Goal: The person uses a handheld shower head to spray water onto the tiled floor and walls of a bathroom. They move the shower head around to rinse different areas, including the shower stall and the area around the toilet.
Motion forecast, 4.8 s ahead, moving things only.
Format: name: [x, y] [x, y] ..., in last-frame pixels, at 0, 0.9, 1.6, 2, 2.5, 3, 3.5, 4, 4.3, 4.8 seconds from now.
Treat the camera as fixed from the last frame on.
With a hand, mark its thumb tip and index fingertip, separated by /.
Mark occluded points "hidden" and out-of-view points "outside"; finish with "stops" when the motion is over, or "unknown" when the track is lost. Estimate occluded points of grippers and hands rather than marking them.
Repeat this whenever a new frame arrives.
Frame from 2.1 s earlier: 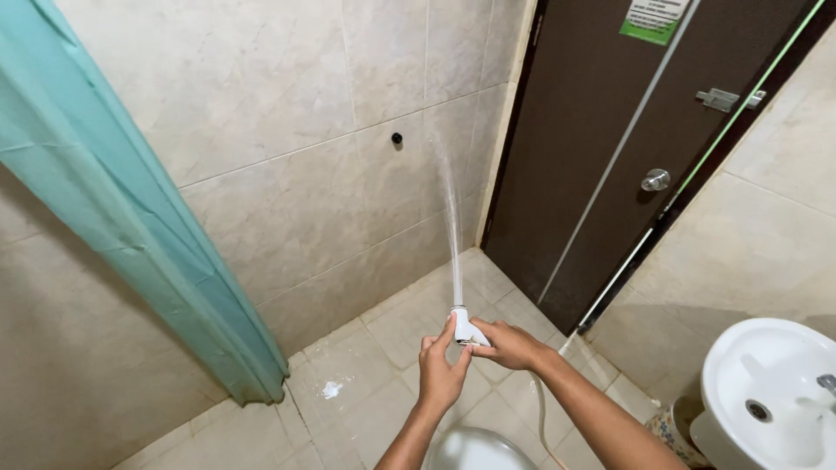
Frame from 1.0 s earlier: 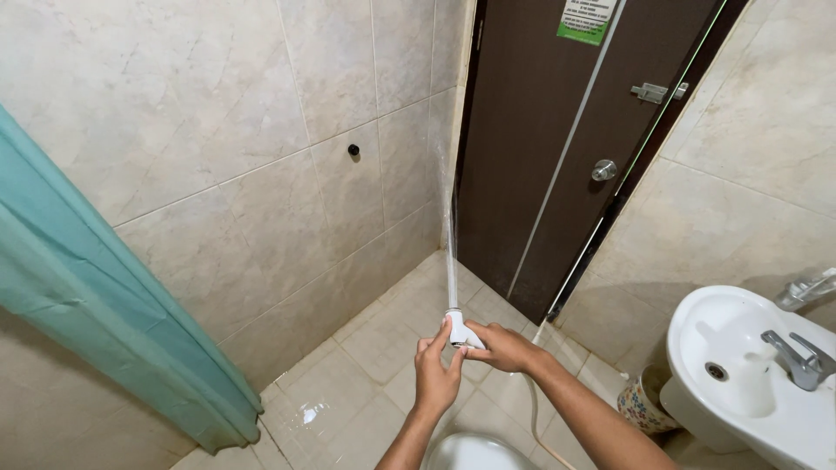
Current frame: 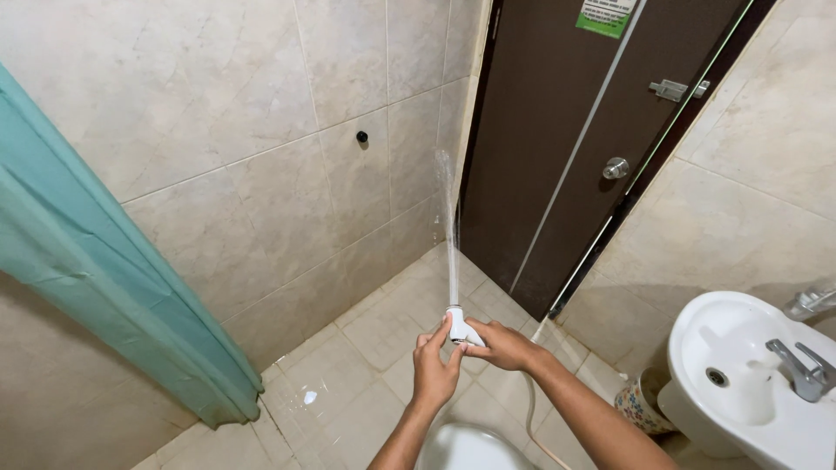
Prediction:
white handheld shower sprayer with hose: [461, 329] [449, 343] [399, 363] [381, 377] [375, 383] [381, 387] [385, 388] [387, 383] [391, 376] [397, 366]
left hand: [464, 348]/[449, 314] [452, 361]/[434, 328] [405, 380]/[380, 351] [389, 395]/[362, 367] [388, 397]/[357, 374] [387, 401]/[362, 376] [391, 400]/[367, 376] [394, 396]/[369, 371] [398, 391]/[372, 364] [403, 384]/[378, 354]
right hand: [460, 350]/[464, 337] [452, 363]/[449, 348] [405, 383]/[403, 369] [389, 399]/[387, 382] [386, 409]/[384, 389] [393, 413]/[379, 388] [396, 411]/[384, 390] [401, 405]/[385, 381] [402, 397]/[391, 377] [406, 388]/[395, 365]

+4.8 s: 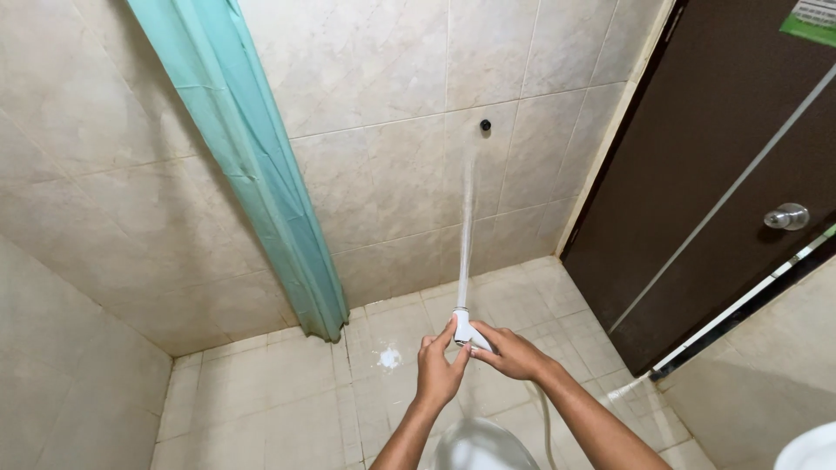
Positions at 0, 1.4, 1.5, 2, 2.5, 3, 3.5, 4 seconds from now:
white handheld shower sprayer with hose: [466, 332] [476, 331] [476, 332] [465, 335] [432, 343] [387, 362] [368, 374] [378, 373]
left hand: [467, 349]/[453, 315] [478, 348]/[464, 315] [476, 348]/[464, 316] [467, 352]/[453, 320] [435, 360]/[418, 329] [393, 379]/[371, 353] [375, 389]/[352, 364] [384, 388]/[363, 363]
right hand: [469, 352]/[465, 330] [480, 352]/[475, 330] [479, 352]/[475, 331] [469, 357]/[463, 333] [436, 363]/[428, 343] [392, 382]/[384, 362] [376, 394]/[364, 373] [383, 393]/[381, 380]

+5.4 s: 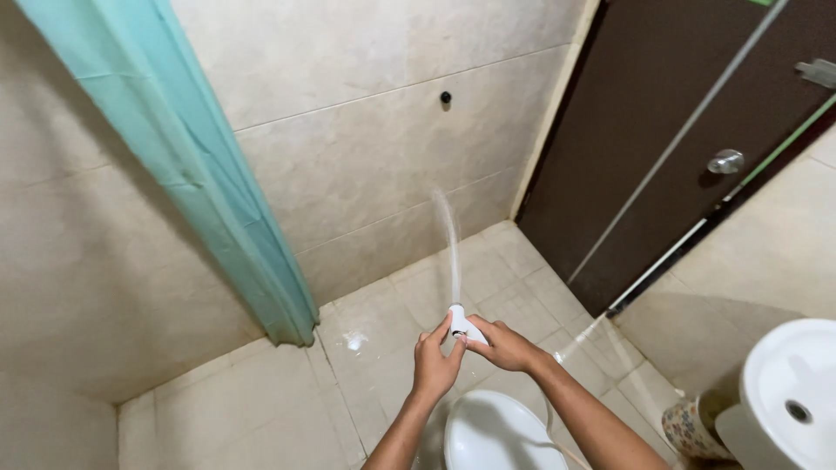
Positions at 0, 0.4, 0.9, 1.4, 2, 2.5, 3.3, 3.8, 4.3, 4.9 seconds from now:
white handheld shower sprayer with hose: [462, 325] [486, 329] [496, 333] [499, 336] [486, 344] [468, 340] [425, 332] [448, 337] [473, 334] [496, 324]
left hand: [463, 339]/[449, 311] [484, 345]/[473, 313] [494, 352]/[486, 318] [496, 353]/[488, 321] [485, 358]/[475, 330] [469, 355]/[457, 328] [427, 348]/[415, 321] [447, 352]/[436, 326] [471, 349]/[461, 322] [494, 335]/[484, 313]
right hand: [463, 343]/[461, 331] [484, 347]/[482, 333] [493, 353]/[496, 337] [493, 358]/[499, 345] [483, 361]/[483, 349] [466, 357]/[466, 346] [421, 353]/[421, 336] [445, 354]/[442, 340] [469, 350]/[467, 337] [493, 337]/[490, 326]

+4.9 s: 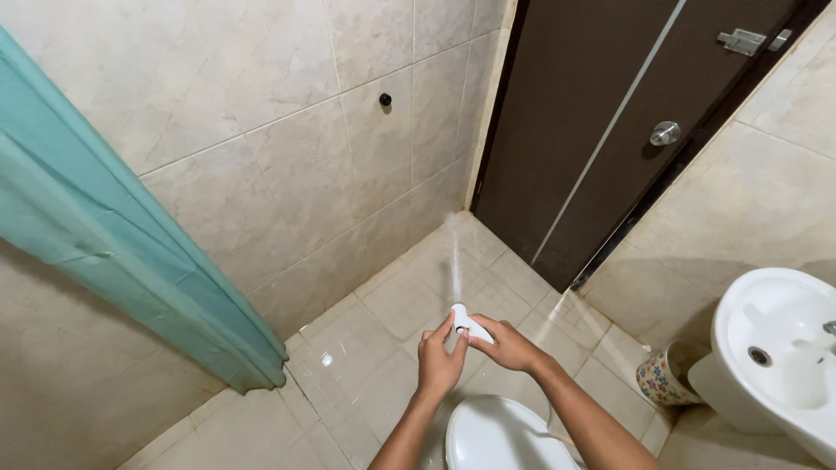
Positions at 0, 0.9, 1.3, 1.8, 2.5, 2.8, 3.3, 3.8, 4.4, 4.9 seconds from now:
white handheld shower sprayer with hose: [466, 322] [446, 292] [421, 301] [364, 335] [310, 392] [313, 388] [362, 355] [412, 322] [466, 312] [515, 309]
left hand: [465, 334]/[451, 311] [447, 305]/[430, 284] [423, 313]/[406, 294] [367, 348]/[348, 329] [316, 403]/[292, 388] [321, 401]/[299, 385] [365, 369]/[347, 351] [413, 336]/[397, 315] [466, 327]/[452, 302] [520, 321]/[504, 292]
right hand: [465, 338]/[461, 326] [447, 306]/[440, 296] [424, 316]/[417, 306] [366, 351]/[360, 342] [313, 410]/[305, 401] [317, 409]/[308, 397] [365, 374]/[357, 362] [413, 340]/[407, 327] [465, 329]/[460, 313] [507, 327]/[509, 305]

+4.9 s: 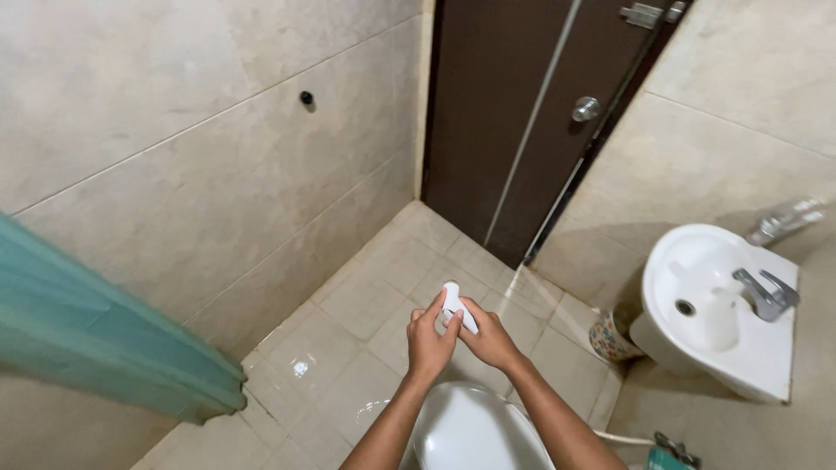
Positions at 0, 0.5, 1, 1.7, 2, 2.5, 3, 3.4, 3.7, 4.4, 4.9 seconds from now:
white handheld shower sprayer with hose: [455, 304] [577, 362] outside outside outside outside outside outside outside outside outside
left hand: [460, 315]/[443, 289] [577, 373]/[572, 338] outside outside outside outside outside outside outside outside outside
right hand: [449, 322]/[450, 301] [562, 380]/[578, 357] outside outside outside outside outside outside outside outside outside

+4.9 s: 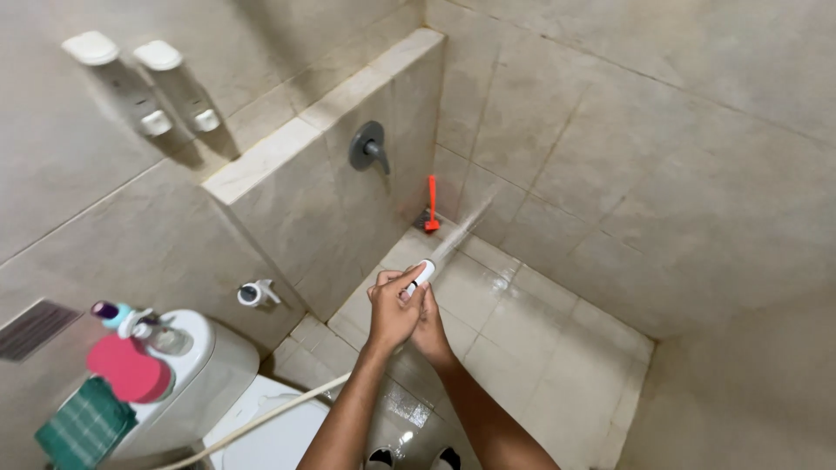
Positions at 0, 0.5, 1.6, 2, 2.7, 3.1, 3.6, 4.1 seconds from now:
white handheld shower sprayer with hose: [421, 278] [427, 301] [454, 402] [480, 468] outside outside outside outside
left hand: [424, 287]/[422, 263] [426, 312]/[427, 288] [456, 426]/[455, 385] outside/[489, 451] outside outside outside outside
right hand: [402, 295]/[404, 279] [409, 323]/[414, 305] [430, 418]/[436, 411] outside/[463, 459] outside outside outside outside

